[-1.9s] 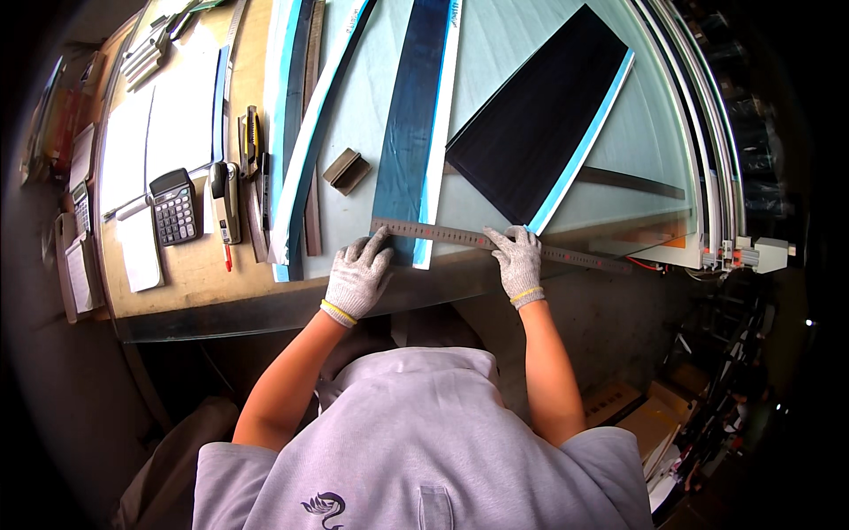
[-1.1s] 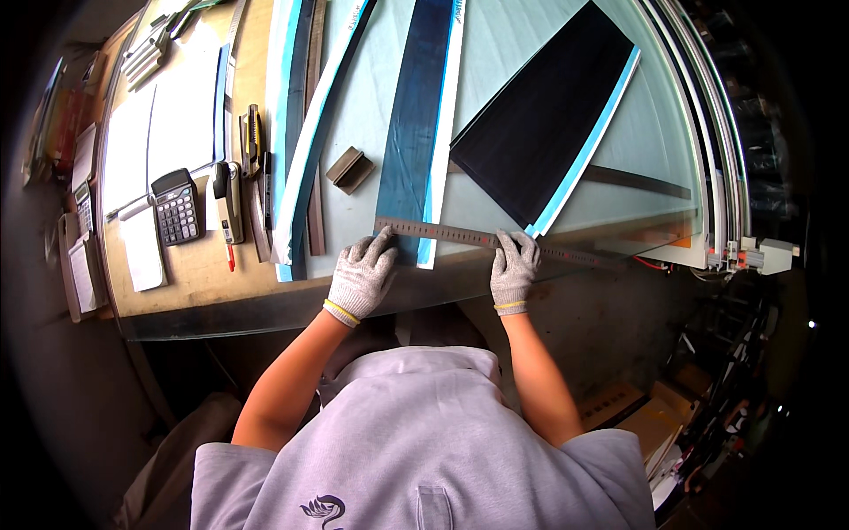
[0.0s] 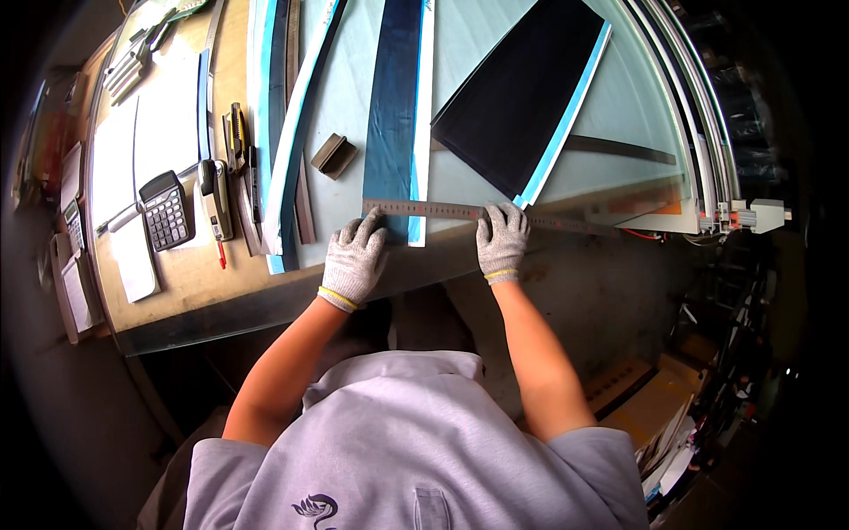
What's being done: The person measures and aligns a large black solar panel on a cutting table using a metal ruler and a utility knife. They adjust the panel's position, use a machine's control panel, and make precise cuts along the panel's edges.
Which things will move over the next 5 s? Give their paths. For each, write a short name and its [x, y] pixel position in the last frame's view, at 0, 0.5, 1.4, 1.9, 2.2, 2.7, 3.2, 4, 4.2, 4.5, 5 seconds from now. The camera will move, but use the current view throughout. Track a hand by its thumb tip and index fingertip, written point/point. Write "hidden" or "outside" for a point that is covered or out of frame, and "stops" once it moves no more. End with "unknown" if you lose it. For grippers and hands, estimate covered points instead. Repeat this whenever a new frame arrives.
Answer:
left hand: [381, 254]/[381, 231] [309, 330]/[318, 292] [289, 319]/[303, 292] stops

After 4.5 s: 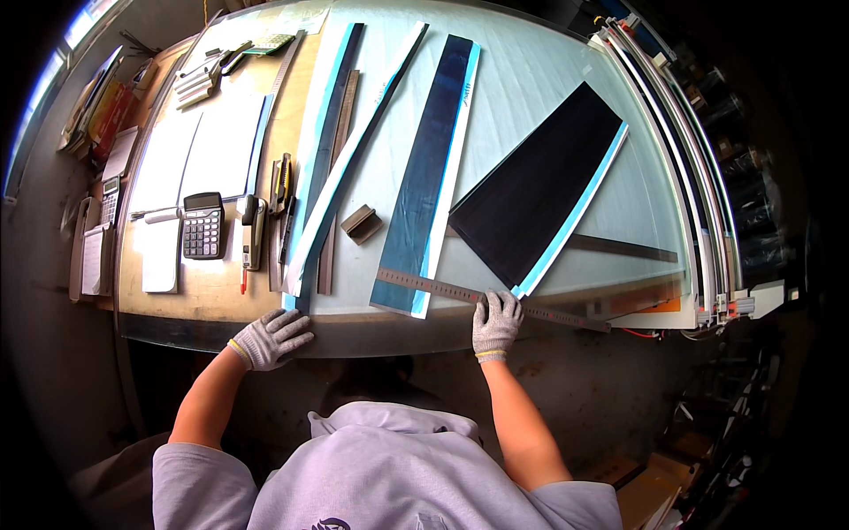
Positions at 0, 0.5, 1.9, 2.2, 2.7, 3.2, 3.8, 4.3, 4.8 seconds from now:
steel ruler: hidden hidden [492, 301] [492, 301] [491, 301] [494, 301] [495, 301] [553, 317] [550, 313]

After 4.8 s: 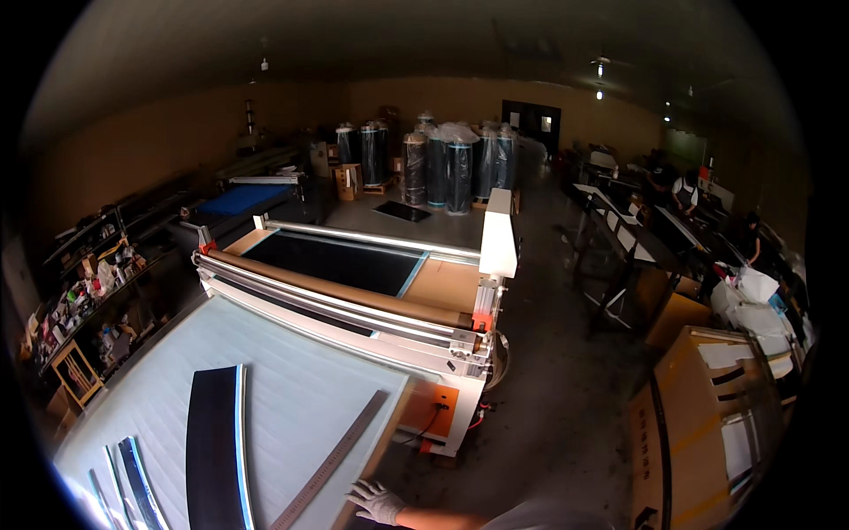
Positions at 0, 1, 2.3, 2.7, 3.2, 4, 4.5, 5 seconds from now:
steel ruler: outside outside [175, 526] [179, 511] [197, 516] outside hidden hidden
stack of wide black sheets with blue edge: [218, 457] [218, 457] [218, 457] [237, 490] [241, 495] [252, 506] [250, 505] [244, 502]
right hand: [356, 513]/[346, 494] outside outside outside outside outside outside outside

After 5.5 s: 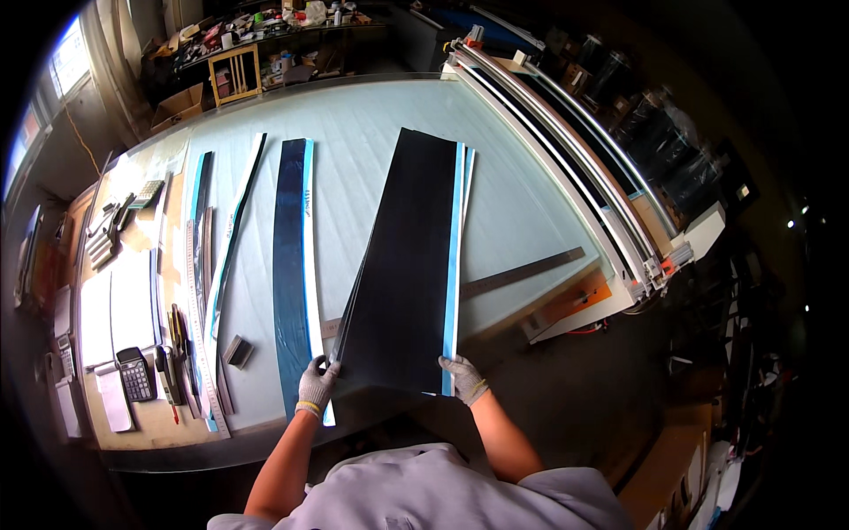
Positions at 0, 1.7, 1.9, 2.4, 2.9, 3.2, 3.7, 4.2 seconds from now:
stack of wide black sheets with blue edge: [409, 260] [425, 266] [408, 265] [384, 283] [371, 285] [395, 280] [421, 319] [408, 313]
left hand: [336, 363]/[323, 356] [310, 347]/[351, 344] [337, 353]/[353, 352] [288, 377]/[299, 375] [276, 397]/[282, 392] [277, 393]/[285, 394] [278, 383]/[283, 380] [269, 392]/[264, 383]
right hand: [438, 358]/[435, 359] [418, 336]/[418, 336] [373, 348]/[377, 352] [368, 348]/[366, 349] [385, 320]/[385, 319] [393, 339]/[393, 331] [397, 372]/[393, 376] [476, 350]/[471, 354]

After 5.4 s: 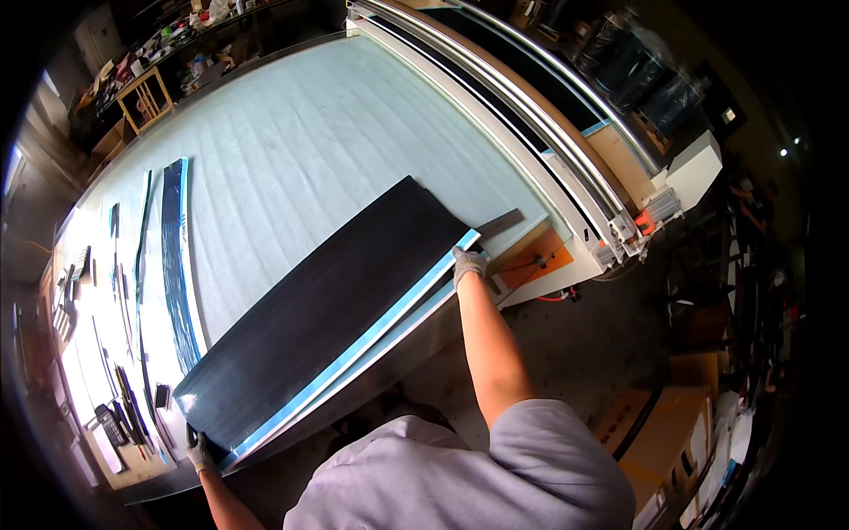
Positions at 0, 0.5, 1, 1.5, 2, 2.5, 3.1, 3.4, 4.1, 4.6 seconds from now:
stack of wide black sheets with blue edge: [332, 315] [335, 326] [340, 329] [329, 330] [330, 334] [329, 334] stops
right hand: [453, 246]/[456, 255] [464, 257]/[463, 262] [478, 266]/[490, 258] [481, 256]/[487, 247] [485, 243]/[492, 238] [449, 286]/[447, 281] stops

